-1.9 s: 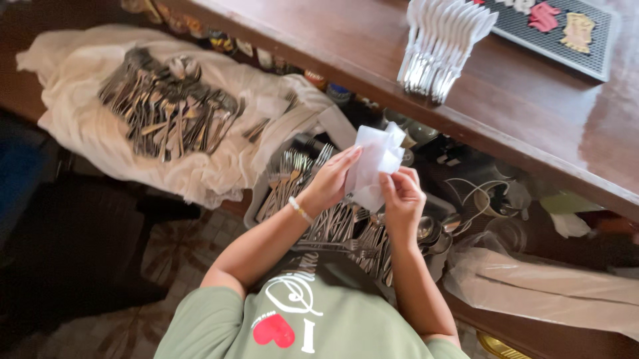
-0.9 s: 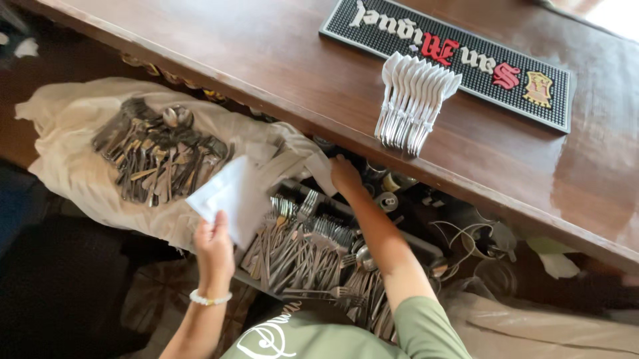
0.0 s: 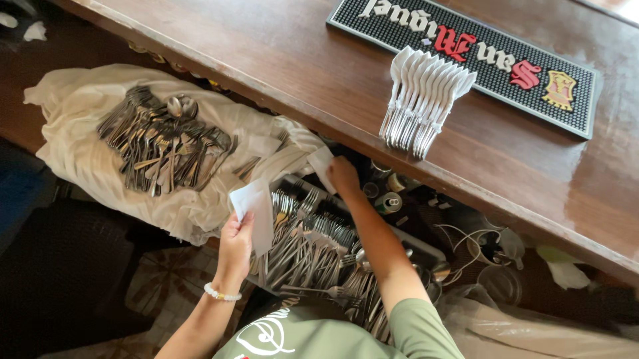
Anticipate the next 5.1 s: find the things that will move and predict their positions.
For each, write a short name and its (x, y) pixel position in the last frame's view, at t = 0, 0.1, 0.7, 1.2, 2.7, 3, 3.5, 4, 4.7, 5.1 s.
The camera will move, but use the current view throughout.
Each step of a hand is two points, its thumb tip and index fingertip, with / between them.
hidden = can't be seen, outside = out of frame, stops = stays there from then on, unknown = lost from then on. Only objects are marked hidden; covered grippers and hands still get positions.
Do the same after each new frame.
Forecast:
white paper napkin: (254, 210) (254, 209) (306, 191) (371, 231) (376, 244) (375, 250) (360, 231) (360, 239) (337, 223) (270, 190)
white paper napkin: (323, 168) (325, 167) (358, 244) (387, 250) (432, 274) (411, 273) (401, 298) (366, 294) hidden hidden
left hand: (250, 215)/(256, 206) (253, 212)/(258, 204) (303, 209)/(307, 196) (369, 238)/(377, 230) (374, 242)/(385, 238) (369, 244)/(383, 244) (358, 233)/(367, 229) (350, 226)/(364, 228) (327, 216)/(334, 213) (265, 199)/(272, 192)
right hand: (328, 167)/(332, 165) (332, 164)/(336, 162) (378, 233)/(378, 230) (381, 243)/(385, 243) (400, 249)/(401, 234) (404, 247)/(401, 237) (422, 259)/(426, 245) (371, 254)/(373, 246) (374, 227)/(374, 223) (341, 277)/(347, 279)

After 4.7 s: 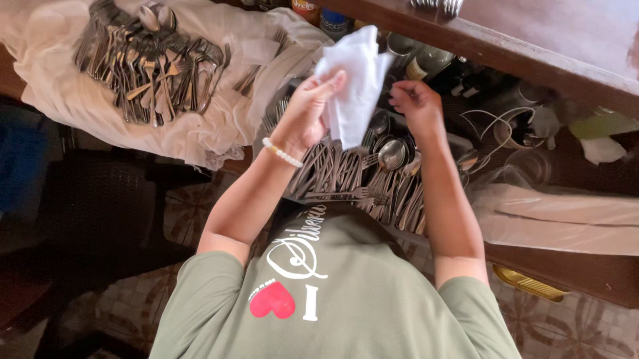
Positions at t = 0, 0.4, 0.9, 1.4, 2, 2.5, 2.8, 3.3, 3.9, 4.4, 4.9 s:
white paper napkin: (352, 85) (267, 54) (286, 88) (278, 95) (272, 101) (272, 108) (266, 108) (272, 107) (279, 113) (285, 111) (299, 115)
metal fork: hidden hidden (370, 138) (457, 161) (455, 185) (444, 181) (425, 179) (407, 183) (419, 176) (444, 169) (433, 163)
metal spoon: hidden (433, 174) (433, 174) (433, 174) (433, 174) (433, 174) (433, 174) (433, 174) (431, 164) (446, 161) (442, 157)
left hand: (340, 77)/(347, 73) (263, 66)/(271, 57) (280, 84)/(283, 71) (269, 92)/(270, 79) (263, 101)/(266, 88) (266, 107)/(268, 98) (259, 106)/(262, 96) (264, 108)/(265, 95) (272, 111)/(276, 102) (278, 112)/(280, 102) (296, 115)/(299, 106)
right hand: (395, 94)/(395, 90) (361, 160)/(367, 162) (363, 147)/(369, 151) (456, 163)/(453, 163) (452, 188)/(452, 188) (439, 186)/(441, 186) (421, 182)/(423, 183) (406, 178)/(411, 176) (412, 174)/(415, 173) (442, 173)/(441, 165) (436, 168)/(430, 163)

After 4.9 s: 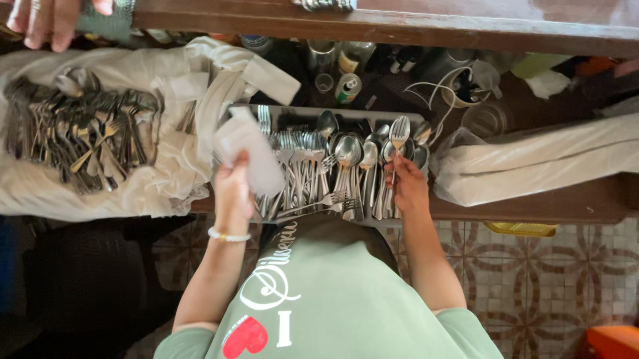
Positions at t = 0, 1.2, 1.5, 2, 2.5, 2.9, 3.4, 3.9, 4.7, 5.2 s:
white paper napkin: (249, 152) (298, 139) (307, 137) (308, 144) (316, 164) (303, 154) (292, 145) (301, 127) (302, 127) (309, 137)
metal fork: (395, 156) (336, 158) (338, 157) (334, 162) (351, 181) (325, 144) (321, 134) (320, 99) (330, 112) (354, 130)
metal spoon: (396, 150) (325, 157) (328, 157) (322, 163) (341, 186) (316, 148) (312, 138) (313, 103) (324, 116) (324, 113)
left hand: (245, 152)/(247, 143) (291, 133)/(308, 129) (303, 136)/(316, 129) (310, 152)/(321, 142) (300, 160)/(314, 143) (284, 144)/(298, 130) (279, 144)/(288, 125) (265, 131)/(273, 116) (281, 133)/(289, 121) (285, 138)/(296, 119)
right hand: (399, 161)/(393, 157) (346, 165)/(342, 162) (346, 164)/(342, 161) (344, 172)/(341, 157) (338, 150)/(333, 138) (344, 151)/(331, 135) (336, 131)/(333, 113) (324, 114)/(325, 109) (295, 171)/(277, 148) (289, 148)/(292, 142)

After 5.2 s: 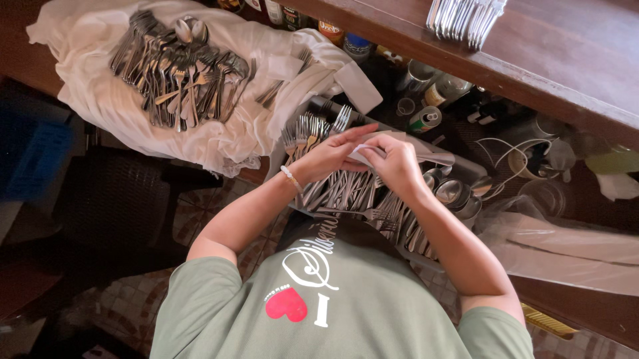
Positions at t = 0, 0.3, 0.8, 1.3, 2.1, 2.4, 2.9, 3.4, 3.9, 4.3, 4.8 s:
white paper napkin: (381, 148) (371, 153) (372, 128) (377, 133) (360, 147) (360, 148) (360, 156) (351, 144) (358, 150) (361, 157) (346, 133)
metal fork: (427, 156) (430, 162) (414, 125) (409, 137) (382, 173) (379, 174) (378, 178) (377, 182) (377, 186) (379, 191) (375, 175)
metal spoon: (409, 131) (411, 130) (415, 127) (410, 139) hidden hidden hidden hidden (378, 187) (380, 192) hidden
left hand: (359, 141)/(373, 127) (364, 153)/(376, 136) (342, 127)/(355, 110) (344, 130)/(358, 112) (347, 125)/(365, 109) (358, 135)/(374, 127) (361, 145)/(378, 139) (351, 132)/(368, 124) (353, 132)/(372, 125) (361, 142)/(377, 138) (356, 131)/(370, 122)
right hand: (361, 151)/(364, 147) (366, 150)/(371, 142) (408, 158)/(413, 151) (404, 147)/(394, 147) (383, 180)/(384, 179) (375, 181)/(375, 178) (384, 153)/(383, 155) (347, 184)/(358, 152) (398, 142)/(377, 138) (367, 152)/(360, 151) (355, 170)/(360, 143)

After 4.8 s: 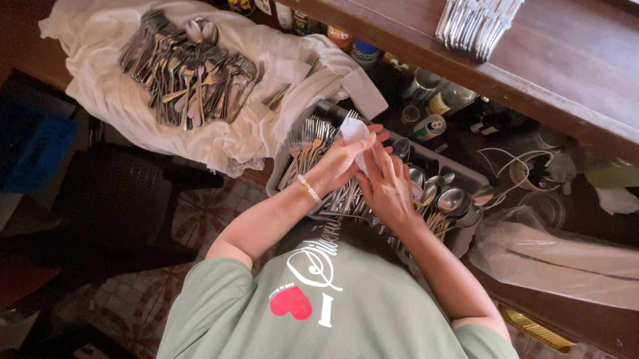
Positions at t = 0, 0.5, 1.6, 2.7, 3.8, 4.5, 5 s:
white paper napkin: (356, 138) (365, 135) (372, 112) (362, 107) (377, 117) (383, 106) (393, 107)
metal fork: (382, 181) (379, 166) hidden hidden (362, 180) (378, 148) (380, 153)
left hand: (367, 136)/(380, 128) (371, 144)/(380, 141) (355, 122)/(367, 147) (372, 122)/(361, 144) (389, 137)/(399, 154) (382, 149)/(386, 146) (383, 150)/(388, 148)
right hand: (363, 175)/(370, 148) (377, 150)/(377, 154) (351, 186)/(352, 174) (362, 180)/(358, 182) (359, 199)/(354, 198) (370, 179)/(373, 173) (376, 184)/(369, 174)

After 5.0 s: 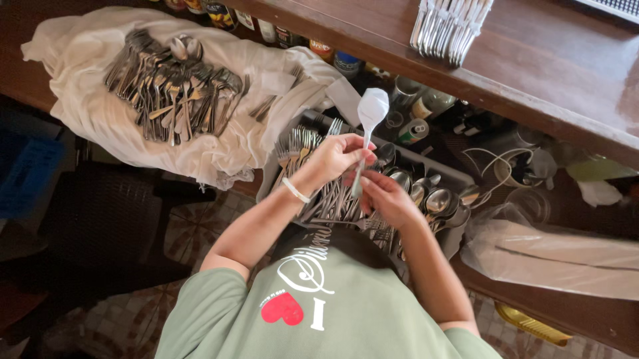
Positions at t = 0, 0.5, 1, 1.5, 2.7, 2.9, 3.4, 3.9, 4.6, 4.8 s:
white paper napkin: (372, 110) (439, 29) (480, 5) hidden hidden hidden hidden hidden hidden hidden
metal fork: (363, 156) (429, 70) (469, 28) hidden hidden hidden hidden hidden hidden hidden
metal spoon: (364, 150) (430, 66) (470, 26) hidden hidden hidden hidden hidden hidden hidden
white paper napkin: (344, 100) (344, 100) (344, 100) (344, 100) (344, 100) (344, 100) (335, 92) (355, 85) (379, 125) (342, 86)
left hand: (366, 152)/(371, 150) (348, 141)/(353, 127) (326, 162)/(330, 157) (312, 161)/(314, 154) (285, 160)/(285, 153) (298, 159)/(298, 151) (282, 167)/(282, 159) (299, 136)/(300, 131) (352, 109)/(364, 113) (331, 99)/(339, 101)
right hand: (362, 185)/(355, 176) (411, 114)/(422, 113) (474, 15)/(476, 25) (464, 125)/(480, 113) (438, 138)/(440, 132) (369, 118)/(373, 113) (345, 97)/(345, 98) (376, 90)/(375, 89) (413, 143)/(409, 143) (414, 143)/(411, 141)

